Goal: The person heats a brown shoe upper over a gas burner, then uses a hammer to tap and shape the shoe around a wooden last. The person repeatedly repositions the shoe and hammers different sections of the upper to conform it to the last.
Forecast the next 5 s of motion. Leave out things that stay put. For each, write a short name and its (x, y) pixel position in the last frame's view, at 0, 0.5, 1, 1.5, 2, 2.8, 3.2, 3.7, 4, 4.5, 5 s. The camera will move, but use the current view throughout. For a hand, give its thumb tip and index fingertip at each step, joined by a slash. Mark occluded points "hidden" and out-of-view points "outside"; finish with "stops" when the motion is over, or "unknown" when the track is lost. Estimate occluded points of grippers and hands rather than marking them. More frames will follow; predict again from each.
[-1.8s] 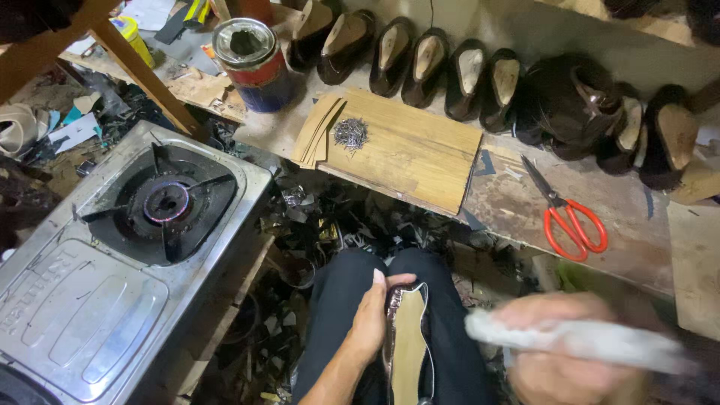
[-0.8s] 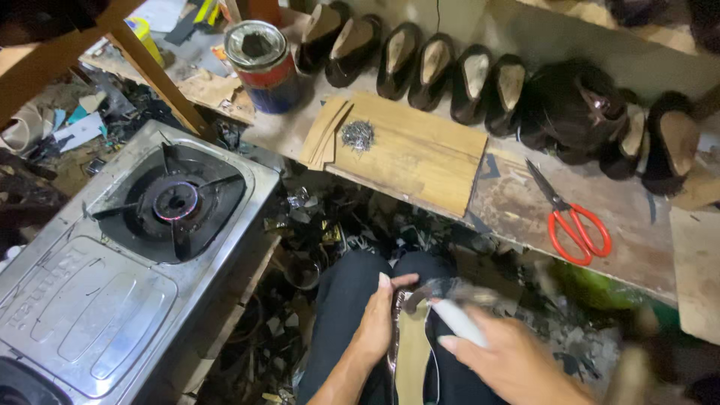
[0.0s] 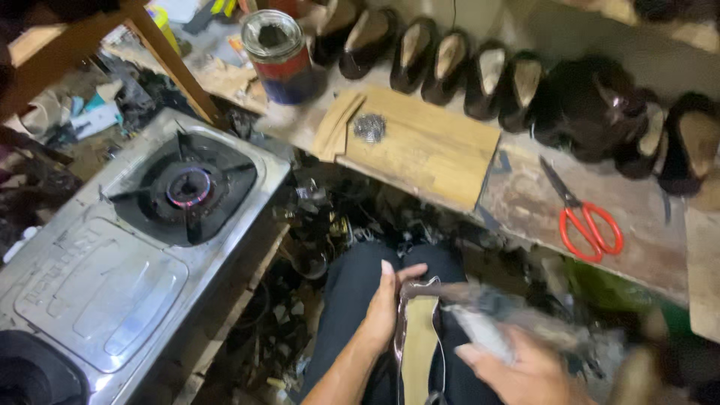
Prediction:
brown shoe on a last with tan insole: (420, 341) (422, 329) (414, 315) (421, 351) (349, 316) (207, 199) (405, 342) (448, 392) outside (442, 387) (404, 326)
hammer with white-wrapped handle: (484, 332) (508, 243) (523, 219) stops
metal lasting pliers with wrapped grips: hidden hidden hidden hidden hidden hidden (462, 380) outside outside (489, 393) (434, 324)
left hand: (382, 264)/(425, 268) (406, 263)/(430, 263) (419, 276)/(414, 268) (426, 319)/(419, 292) (347, 302)/(323, 252) (202, 198)/(208, 171) (419, 353)/(406, 296) outside/(445, 353) outside/(462, 370) (457, 400)/(442, 344) (381, 323)/(386, 278)
right hand: (468, 357)/(473, 331) (492, 261)/(519, 258) (484, 245)/(491, 215) (416, 310)/(421, 298) (402, 272)/(406, 265) (398, 268)/(404, 268) (435, 333)/(434, 334) outside outside outside/(487, 368) (452, 345)/(439, 294)

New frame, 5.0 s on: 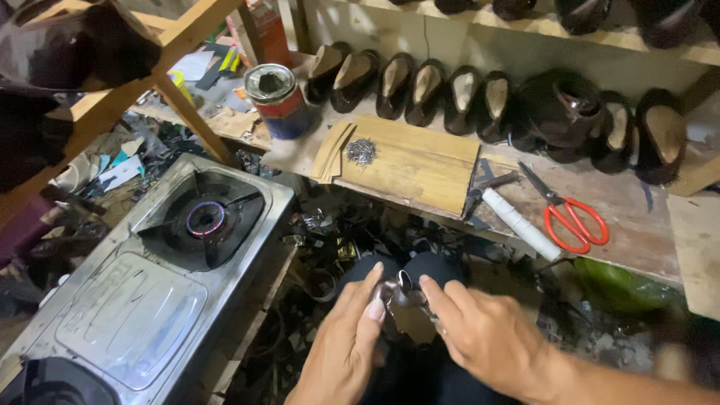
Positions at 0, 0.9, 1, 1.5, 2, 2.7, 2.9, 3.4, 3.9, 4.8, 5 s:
brown shoe on a last with tan insole: (396, 309) (425, 358) (419, 351) (403, 347) (413, 363) (412, 360) (406, 357) (426, 358) (403, 359) stops
metal lasting pliers with wrapped grips: (425, 308) (476, 381) (462, 367) (437, 363) (461, 375) (450, 378) (444, 375) (464, 373) (437, 371) (426, 370) (425, 379)
left hand: (374, 306)/(378, 270) (426, 367)/(420, 316) (426, 369)/(422, 311) (390, 338)/(400, 308) (416, 375)/(413, 316) (398, 356)/(401, 319) (391, 354)/(397, 317) (424, 381)/(417, 318) (386, 350)/(394, 314) (386, 354)/(388, 313) (387, 355)/(389, 324)
right hand: (444, 327)/(426, 280) outside/(467, 382) (504, 397)/(456, 344) (443, 379)/(424, 332) (490, 404)/(447, 350) (468, 404)/(435, 344) (456, 395)/(425, 337) (505, 403)/(456, 341) (441, 380)/(420, 328) (431, 370)/(416, 324) (432, 385)/(414, 330)

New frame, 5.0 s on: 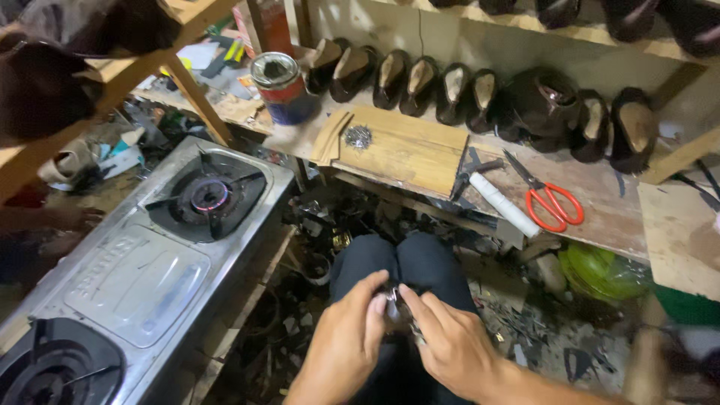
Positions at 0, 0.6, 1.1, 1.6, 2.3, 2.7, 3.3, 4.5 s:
brown shoe on a last with tan insole: (393, 307) (397, 312) (400, 318) (402, 327) (401, 331) (401, 329) (398, 325) (370, 349)
metal lasting pliers with wrapped grips: (414, 327) (405, 341) (402, 361) (408, 378) (413, 401) (408, 399) (417, 401) hidden
left hand: (381, 301)/(383, 277) (374, 304)/(377, 274) (372, 330)/(377, 304) (383, 345)/(381, 313) (384, 367)/(386, 331) (379, 364)/(381, 333) (376, 369)/(377, 343) (348, 324)/(358, 324)
right hand: (420, 335)/(405, 284) (412, 354)/(400, 297) (409, 377)/(403, 322) (415, 390)/(411, 340) outside/(408, 364) outside/(403, 367) outside/(418, 400) (437, 374)/(429, 364)

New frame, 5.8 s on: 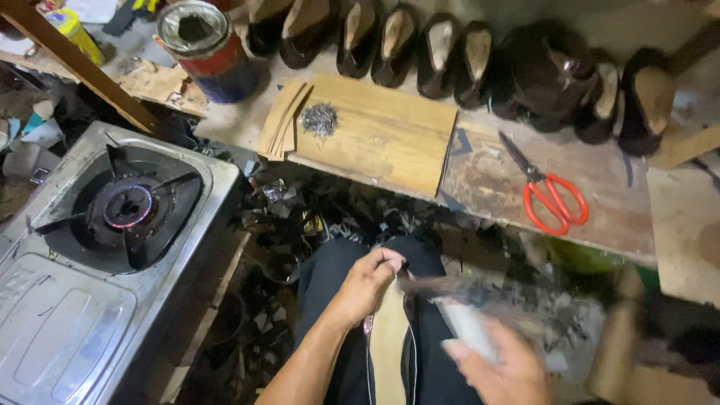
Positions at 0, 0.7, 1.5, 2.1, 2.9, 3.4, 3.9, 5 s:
hammer with white-wrapped handle: (468, 326) (468, 291) (438, 309) (553, 324) (538, 350) (457, 311) (525, 329) (448, 309)
left hand: (395, 262)/(403, 265) (378, 245)/(400, 263) (378, 243)/(401, 261) (380, 248)/(402, 266) (379, 245)/(403, 265) (384, 246)/(404, 264) (383, 248)/(403, 265) (388, 254)/(403, 263)
right hand: (460, 349)/(471, 324) (430, 311)/(435, 285) (435, 327)/(452, 302) (506, 335)/(512, 298) (454, 344)/(459, 314) (451, 341)/(456, 326) (484, 335)/(489, 301) (433, 319)/(443, 293)

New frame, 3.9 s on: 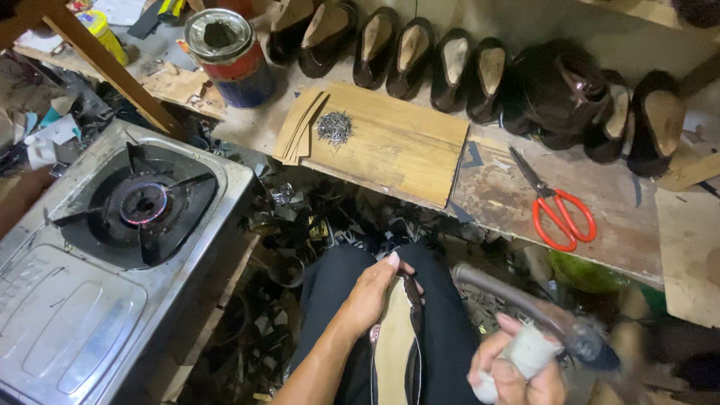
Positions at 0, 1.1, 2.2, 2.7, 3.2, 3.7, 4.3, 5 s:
hammer with white-wrapped handle: (532, 347) (454, 323) (455, 331) (460, 326) (463, 360) (456, 355) (459, 350) (460, 349)
right hand: (490, 350)/(496, 316) (438, 332)/(449, 306) (450, 350)/(468, 324) (448, 347)/(463, 326) (456, 367)/(469, 338) (442, 369)/(458, 337) (442, 365)/(460, 336) (445, 363)/(461, 336)

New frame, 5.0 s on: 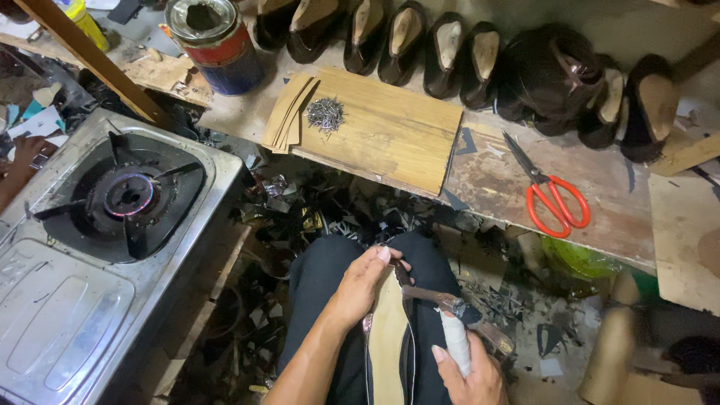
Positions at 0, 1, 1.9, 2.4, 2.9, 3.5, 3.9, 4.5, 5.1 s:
hammer with white-wrapped handle: (454, 335) (455, 338) (455, 337) (456, 336) (456, 335) (467, 346) (548, 363) (507, 188) (504, 203)
left hand: (384, 253)/(400, 259) (387, 254)/(400, 259) (388, 256)/(400, 258) (388, 256)/(399, 259) (388, 257)/(399, 259) (363, 242)/(398, 251) (367, 241)/(398, 244) (373, 238)/(402, 241) (386, 281)/(393, 255)
right hand: (440, 350)/(455, 323) (439, 350)/(451, 319) (439, 350)/(451, 318) (440, 350)/(452, 319) (441, 352)/(452, 329) (455, 369)/(465, 343) (520, 351)/(543, 317) (502, 211)/(518, 177) (437, 393)/(435, 366)

